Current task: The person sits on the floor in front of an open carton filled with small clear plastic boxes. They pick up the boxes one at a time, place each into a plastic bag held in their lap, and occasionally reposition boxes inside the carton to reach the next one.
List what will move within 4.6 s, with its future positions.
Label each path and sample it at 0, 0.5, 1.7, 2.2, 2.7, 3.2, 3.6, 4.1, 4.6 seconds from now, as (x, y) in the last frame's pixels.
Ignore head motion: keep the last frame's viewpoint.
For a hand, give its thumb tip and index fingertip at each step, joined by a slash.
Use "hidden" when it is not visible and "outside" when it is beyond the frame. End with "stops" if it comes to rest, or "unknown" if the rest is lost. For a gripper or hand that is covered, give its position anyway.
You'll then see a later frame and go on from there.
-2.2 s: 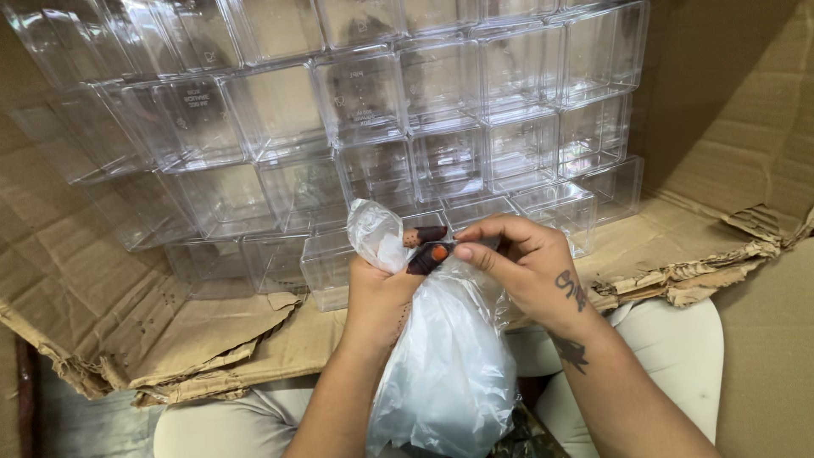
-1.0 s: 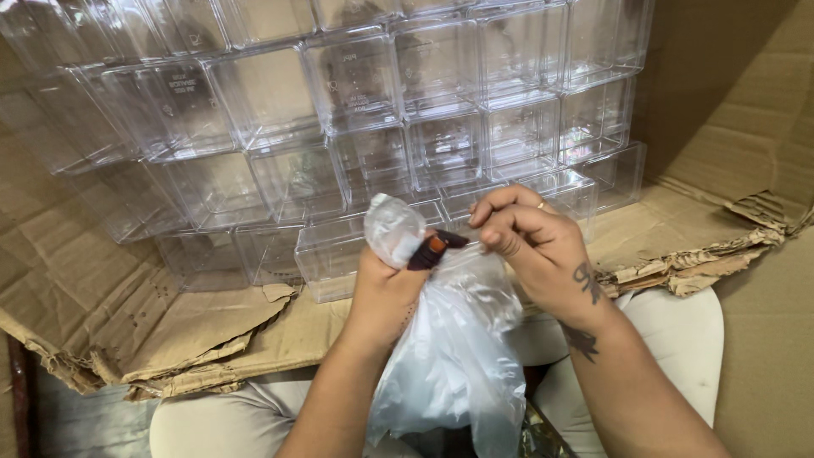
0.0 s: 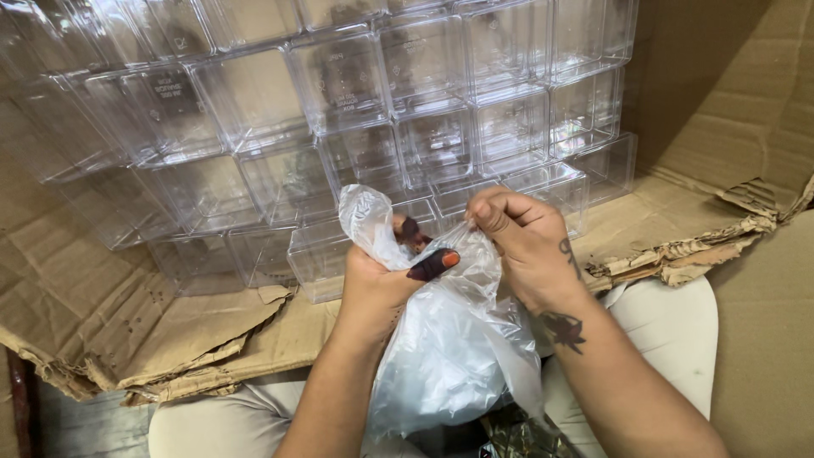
bundle of thin plastic bags: (439, 350) (443, 368) (408, 352) (416, 374) (426, 364) (451, 372) (432, 363) (457, 377) (449, 375)
thin translucent plastic bag: (483, 299) (490, 292) (444, 277) (456, 284) (442, 294) (453, 289) (436, 293) (461, 321) (472, 349)
small clear plastic box: (413, 221) (413, 221) (413, 221) (420, 250) (421, 244) (459, 251) (429, 249) (474, 263) (486, 258)
left hand: (442, 262)/(411, 233) (398, 244)/(408, 241) (391, 241)/(352, 218) (381, 256)/(376, 244) (384, 254)/(387, 249) (411, 254)/(427, 253) (382, 261)/(375, 225) (442, 266)/(429, 236) (482, 284)/(476, 258)
right hand: (481, 208)/(475, 222) (532, 170)/(523, 238) (456, 238)/(437, 204) (468, 245)/(456, 219) (468, 265)/(464, 195) (517, 244)/(489, 232) (486, 245)/(465, 188) (531, 207)/(497, 218) (544, 254)/(545, 203)

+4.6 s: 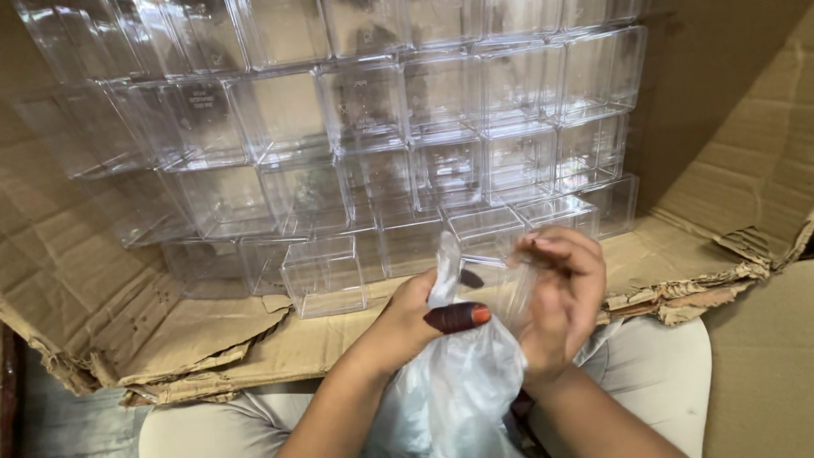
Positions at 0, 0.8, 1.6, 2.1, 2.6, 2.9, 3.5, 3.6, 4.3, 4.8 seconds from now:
bundle of thin plastic bags: (445, 401) (448, 379) (419, 378) (443, 390) (449, 401) (462, 378) outside outside outside outside
thin translucent plastic bag: (471, 375) (410, 372) (413, 353) (462, 323) (531, 343) (519, 259) (657, 382) (626, 376) (679, 423) outside
small clear plastic box: (490, 286) (436, 257) (504, 232) (499, 250) (495, 267) (493, 277) (617, 391) (603, 392) (623, 409) outside
left hand: (484, 311)/(478, 285) (431, 291)/(408, 220) (428, 282)/(403, 255) (431, 286)/(433, 269) (420, 279)/(422, 265) (441, 261)/(436, 236) (526, 365)/(541, 345) (543, 358)/(551, 353) (515, 360)/(521, 350) outside/(539, 453)
right hand: (547, 288)/(550, 238) (469, 317)/(456, 231) (503, 231)/(520, 187) (507, 275)/(501, 231) (569, 270)/(558, 263) (530, 251)/(527, 238) (694, 444)/(678, 401) (654, 422)/(650, 399) outside/(690, 443) outside

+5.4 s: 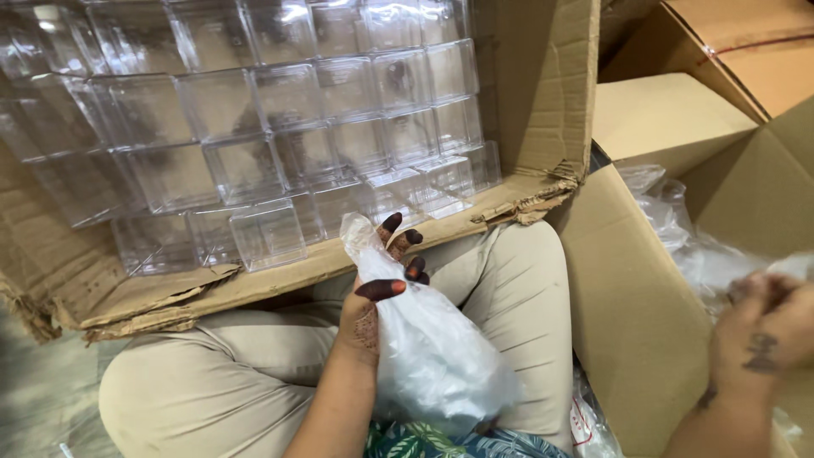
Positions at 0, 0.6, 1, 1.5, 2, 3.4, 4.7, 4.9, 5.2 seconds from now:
bundle of thin plastic bags: (432, 350) (418, 337) (361, 269) (359, 274) (362, 286) (288, 300) (499, 343) (498, 351) (491, 344)
thin translucent plastic bag: hidden hidden hidden hidden (363, 241) (291, 238) (570, 302) (560, 316) (556, 312)
small clear plastic box: (267, 235) (267, 235) (267, 235) (267, 235) (267, 235) (270, 238) (562, 299) (549, 305) (549, 301)
left hand: (398, 291)/(400, 223) (418, 288)/(409, 255) (349, 212)/(338, 197) (340, 219)/(329, 202) (343, 229)/(335, 216) (239, 234)/(218, 229) (518, 292)/(535, 263) (504, 288)/(528, 262) (500, 293)/(525, 266)
right hand: (750, 280)/(756, 285) (417, 313)/(415, 297) (379, 211)/(380, 215) (355, 212)/(350, 186) (368, 202)/(362, 209) (297, 214)/(292, 194) (601, 308)/(592, 277) (595, 310)/(585, 290) (593, 287)/(564, 282)

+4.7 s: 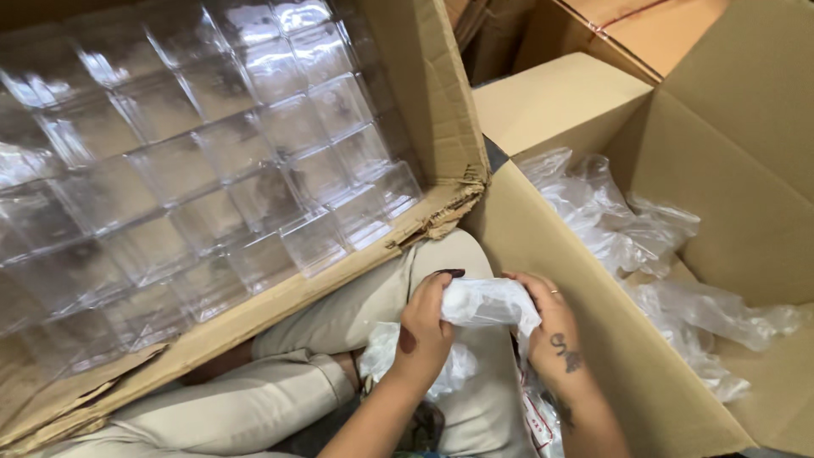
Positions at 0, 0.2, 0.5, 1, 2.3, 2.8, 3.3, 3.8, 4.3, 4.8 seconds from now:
bundle of thin plastic bags: (426, 363) (431, 370) (423, 364) (379, 371) (284, 339) (285, 341) (256, 326) (252, 316) (277, 325) (280, 328)
thin translucent plastic bag: (490, 305) (487, 320) (483, 316) (482, 409) hidden hidden hidden hidden hidden hidden
small clear plastic box: (486, 303) (479, 310) (478, 306) (468, 390) hidden hidden hidden hidden hidden hidden
small clear plastic box: (315, 242) (315, 242) (315, 242) (315, 242) (320, 238) (299, 246) (243, 252) stops
small clear plastic box: (360, 216) (360, 216) (360, 216) (360, 216) (360, 216) (338, 219) (257, 219) stops
left hand: (440, 307)/(445, 275) (429, 304)/(444, 274) (426, 310)/(442, 278) (430, 339)/(448, 318) (311, 262)/(290, 252) (292, 265)/(273, 257) (239, 279)/(218, 243) (231, 271)/(224, 252) (259, 284)/(246, 271) (271, 279)/(263, 268)
right hand: (523, 303)/(508, 274) (519, 306)/(509, 287) (513, 284)/(489, 283) (498, 375)/(453, 367) (434, 221)/(447, 191) (335, 238)/(354, 179) (280, 262)/(286, 208) (284, 307)/(289, 296) (285, 263)/(292, 220) (281, 262)/(279, 250)

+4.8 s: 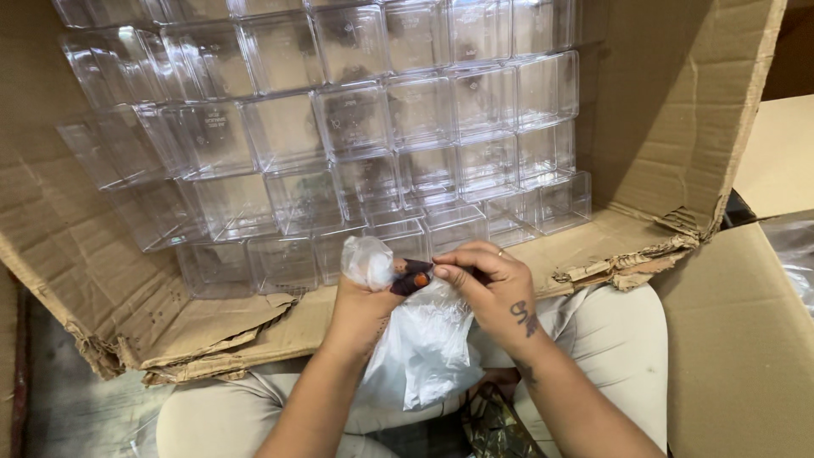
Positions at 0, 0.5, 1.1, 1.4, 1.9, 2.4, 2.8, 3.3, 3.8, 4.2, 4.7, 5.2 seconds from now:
bundle of thin plastic bags: (420, 343) (419, 344) (421, 350) (414, 347) (389, 351) (393, 373) (390, 373) (404, 383) (414, 388) (423, 362) (437, 357) (431, 348)
thin translucent plastic bag: hidden hidden (431, 298) (423, 293) (401, 287) (403, 303) (377, 303) (429, 326) (447, 343) outside hidden hidden
small clear plastic box: (401, 244) (401, 244) (401, 244) (401, 244) (401, 244) (401, 244) (401, 271) (428, 282) (442, 290) hidden hidden hidden
left hand: (419, 282)/(412, 266) (412, 282)/(390, 273) (411, 270)/(410, 265) (381, 273)/(392, 259) (360, 266)/(346, 250) (370, 252)/(352, 246) (351, 261)/(354, 257) (402, 269)/(403, 260) (407, 270)/(403, 264) (409, 275)/(402, 234) (415, 281)/(410, 238) (428, 282)/(421, 260)
right hand: (440, 271)/(439, 255) (444, 261)/(446, 275) (444, 268)/(440, 275) (452, 248)/(443, 261) (445, 248)/(454, 232) (429, 242)/(428, 235) (440, 250)/(435, 243) (475, 260)/(464, 261) (478, 242)/(463, 231) outside (786, 213)/(812, 221) (448, 272)/(442, 248)

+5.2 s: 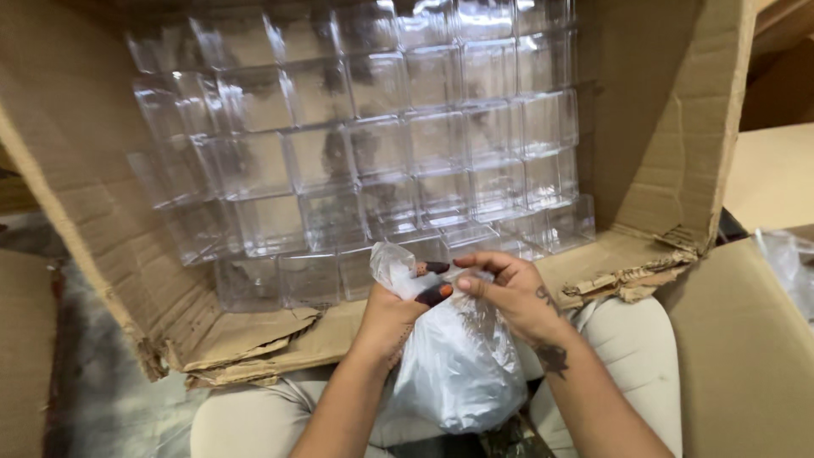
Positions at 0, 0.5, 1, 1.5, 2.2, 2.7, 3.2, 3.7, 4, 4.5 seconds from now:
bundle of thin plastic bags: (452, 356) (450, 361) (441, 363) (434, 366) (419, 387) (433, 361) (433, 350) (359, 291) (366, 286) (342, 262)
thin translucent plastic bag: hidden (463, 314) (482, 295) (478, 289) (496, 314) (496, 305) (739, 314) hidden hidden hidden
small clear plastic box: (473, 243) (473, 243) (473, 243) (459, 258) (466, 295) (477, 289) hidden hidden hidden hidden
left hand: (448, 293)/(441, 273) (438, 287)/(438, 275) (411, 277)/(422, 271) (420, 269)/(412, 260) (409, 267)/(424, 269) (409, 269)/(417, 243) (419, 268)/(422, 245) (310, 191)/(287, 168) (325, 176)/(292, 164) (315, 166)/(301, 174)
right hand: (466, 284)/(459, 263) (464, 277)/(457, 279) (536, 247)/(531, 263) (489, 262)/(481, 237) (505, 279)/(487, 264) (494, 266)/(482, 255) (798, 278)/(794, 258) (788, 230)/outside (556, 108)/(608, 91) (537, 112)/(581, 97)

